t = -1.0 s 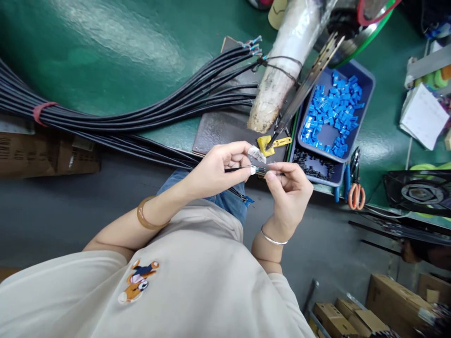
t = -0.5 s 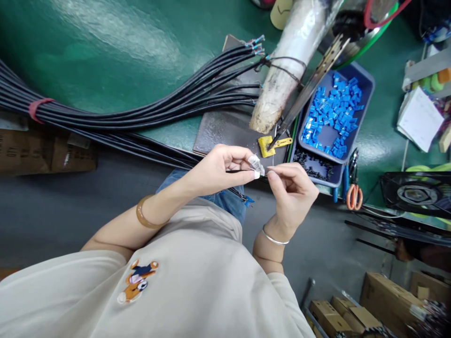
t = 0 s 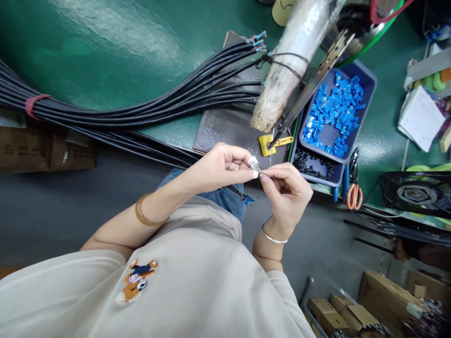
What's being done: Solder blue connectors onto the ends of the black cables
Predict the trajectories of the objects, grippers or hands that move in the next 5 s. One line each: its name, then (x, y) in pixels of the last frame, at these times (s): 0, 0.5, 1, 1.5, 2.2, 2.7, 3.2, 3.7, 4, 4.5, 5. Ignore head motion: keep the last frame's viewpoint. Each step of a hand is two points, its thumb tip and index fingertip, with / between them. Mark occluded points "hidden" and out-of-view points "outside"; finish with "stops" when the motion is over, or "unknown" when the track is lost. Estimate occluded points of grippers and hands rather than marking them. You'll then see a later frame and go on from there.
black cable: (235, 170) (236, 175) (234, 171) (242, 203) (225, 161) (231, 159) (237, 158) (238, 155) (240, 151) (242, 147) (243, 152)
blue connector: hidden hidden hidden hidden hidden hidden (283, 161) (271, 155) (272, 151) stops
thin silver solder wire: (270, 161) (264, 166) (269, 164) (331, 121) (300, 127) (287, 129) (282, 148) (283, 148) (289, 144) (273, 158) (274, 160)
left hand: (259, 176)/(253, 177) (256, 187)/(249, 185) (257, 173)/(253, 171) (255, 211)/(254, 225) (251, 160)/(248, 158) (259, 160)/(251, 162) (264, 162)/(256, 165) (262, 162)/(258, 165) (264, 157)/(260, 160) (262, 153)/(264, 155) (262, 156)/(261, 160)
right hand: (261, 175)/(261, 174) (259, 177)/(259, 180) (260, 177)/(258, 182) (340, 161)/(344, 165) (329, 135)/(335, 137) (336, 137)/(338, 140) (288, 165)/(290, 168) (278, 167)/(279, 168) (272, 168)/(275, 174) stops

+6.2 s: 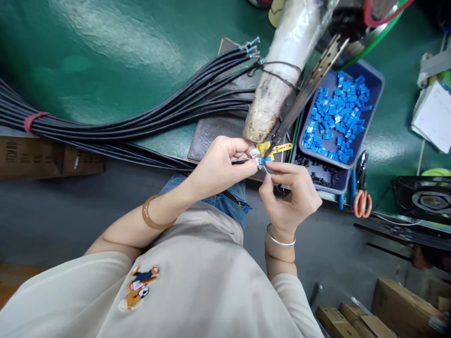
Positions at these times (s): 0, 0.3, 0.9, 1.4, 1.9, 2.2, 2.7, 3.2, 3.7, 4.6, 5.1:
black cable: (237, 163) (237, 166) (239, 163) (238, 162) (237, 167) (233, 176) (237, 217) (228, 184) (232, 176) stops
blue connector: (266, 161) (266, 162) (269, 161) (267, 161) (266, 165) (265, 181) (270, 235) (259, 181) (266, 179) (265, 175) (264, 174)
thin silver solder wire: (266, 171) (268, 171) (267, 167) (266, 166) (279, 156) (290, 163) (303, 190) (269, 164) (276, 162) (280, 162) (275, 162)
left hand: (256, 165)/(250, 172) (259, 168)/(252, 173) (258, 165)/(255, 171) (259, 166)/(252, 172) (259, 170)/(255, 174) (251, 181)/(249, 175) (254, 231)/(246, 236) (250, 190)/(241, 195) (252, 178)/(242, 192) (254, 181)/(251, 187) (251, 181)/(248, 187)
right hand: (267, 175)/(268, 183) (268, 174)/(269, 181) (268, 171)/(269, 176) (267, 170)/(268, 174) (266, 176)/(267, 181) (290, 185)/(294, 190) (350, 224)/(348, 230) (266, 178)/(270, 181) (278, 182)/(277, 183) (269, 183)/(274, 173) (258, 182)/(257, 181)

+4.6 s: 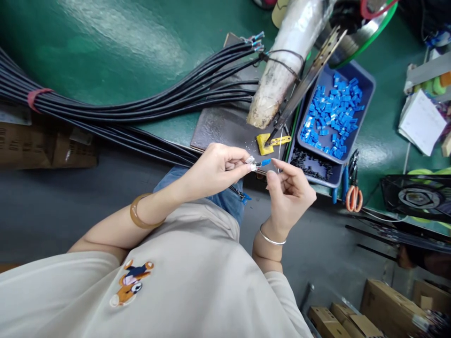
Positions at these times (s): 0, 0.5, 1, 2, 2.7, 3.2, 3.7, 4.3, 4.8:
black cable: (235, 166) (234, 166) (238, 170) (234, 174) (237, 166) (232, 164) (235, 151) (238, 147) (238, 148)
blue connector: (266, 162) (265, 162) (267, 161) (260, 168) (265, 161) (262, 158) (266, 149) stops
thin silver solder wire: (280, 150) (275, 150) (274, 148) (273, 156) (279, 151) (278, 158) (267, 157) (267, 155) (267, 153)
left hand: (255, 168)/(251, 174) (252, 168)/(248, 175) (252, 169)/(255, 171) (249, 172)/(245, 179) (252, 170)/(250, 172) (250, 162)/(248, 169) (256, 149)/(250, 159) (259, 146)/(254, 155) (257, 150)/(251, 157)
right hand: (269, 170)/(274, 161) (258, 170)/(257, 169) (262, 168)/(259, 173) (255, 176)/(248, 167) (257, 171)/(257, 171) (294, 174)/(303, 168) (266, 164)/(268, 169) (267, 163)/(270, 166) (267, 160)/(269, 160)

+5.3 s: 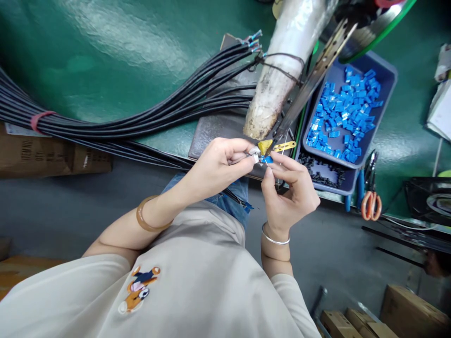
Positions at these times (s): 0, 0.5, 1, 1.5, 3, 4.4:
black cable: (236, 161) (237, 163) (238, 168) (236, 177) (237, 166) hidden
blue connector: (267, 160) (268, 160) (269, 164) (268, 169) (266, 164) hidden
thin silver solder wire: (266, 164) (269, 169) (276, 164) (277, 167) (267, 170) (336, 97)
left hand: (256, 161)/(250, 170) (257, 161)/(252, 171) (261, 173)/(254, 177) (256, 178)/(254, 182) (259, 163)/(256, 173) unknown
right hand: (266, 172)/(269, 173) (267, 174)/(270, 180) (282, 175)/(281, 171) (285, 181)/(282, 182) (264, 175)/(266, 179) (328, 166)/(326, 166)

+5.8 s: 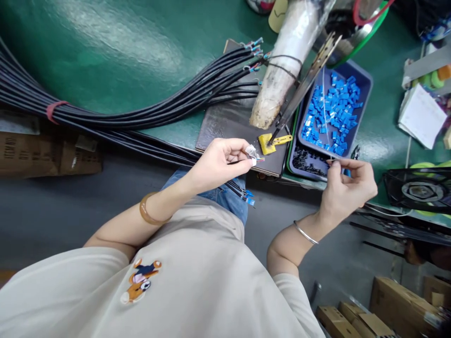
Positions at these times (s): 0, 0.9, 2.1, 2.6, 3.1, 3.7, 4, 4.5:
black cable: (233, 161) (230, 170) (234, 169) (234, 171) (233, 169) (235, 169) (233, 175) (235, 168)
thin silver solder wire: (325, 117) (287, 154) (273, 159) (275, 151) (272, 158) (272, 159) (275, 156) (280, 151)
left hand: (255, 166)/(252, 166) (257, 173)/(245, 171) (261, 178)/(246, 176) (260, 179)/(245, 177) (261, 170)/(247, 175) (262, 179)/(250, 179) (259, 190)/(247, 189) (259, 175)/(251, 176)
right hand: (335, 164)/(332, 161) (291, 173)/(280, 170) (259, 170)/(257, 165) (260, 168)/(257, 168) (258, 169)/(255, 169) (260, 169)/(257, 168) (256, 175)/(252, 180) (264, 173)/(263, 172)

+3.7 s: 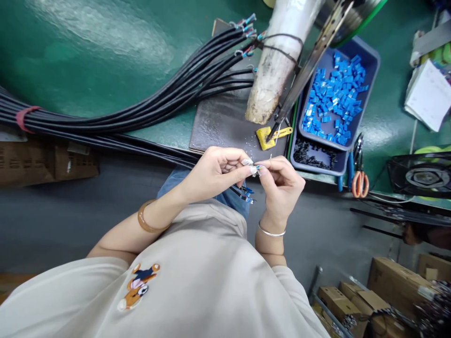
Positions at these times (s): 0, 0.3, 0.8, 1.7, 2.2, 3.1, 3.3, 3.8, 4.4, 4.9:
black cable: (233, 169) (231, 176) (232, 167) (233, 168) (226, 202) (231, 160) (233, 160) (236, 163) stops
thin silver solder wire: (271, 156) (275, 153) (280, 147) (278, 146) (313, 148) (299, 136) (279, 139) (275, 143) (280, 143) (285, 144)
small black plastic clip: hidden hidden hidden hidden hidden (304, 160) (266, 161) (262, 166) (262, 165) (263, 169)
left hand: (262, 178)/(249, 178) (259, 191)/(246, 189) (258, 174)/(250, 175) (259, 170)/(251, 171) (234, 225)/(233, 232) (257, 157)/(250, 164) (261, 162)/(252, 166) (262, 168)/(257, 168) (254, 170)/(255, 173) (255, 171)/(252, 177)
right hand: (259, 167)/(256, 166) (256, 175)/(251, 178) (264, 171)/(262, 170) (262, 169)/(262, 163) (317, 173)/(310, 173) (307, 159)/(310, 161) (270, 162)/(271, 164) (263, 164)/(267, 172) (266, 169)/(262, 160) (269, 174)/(265, 168)

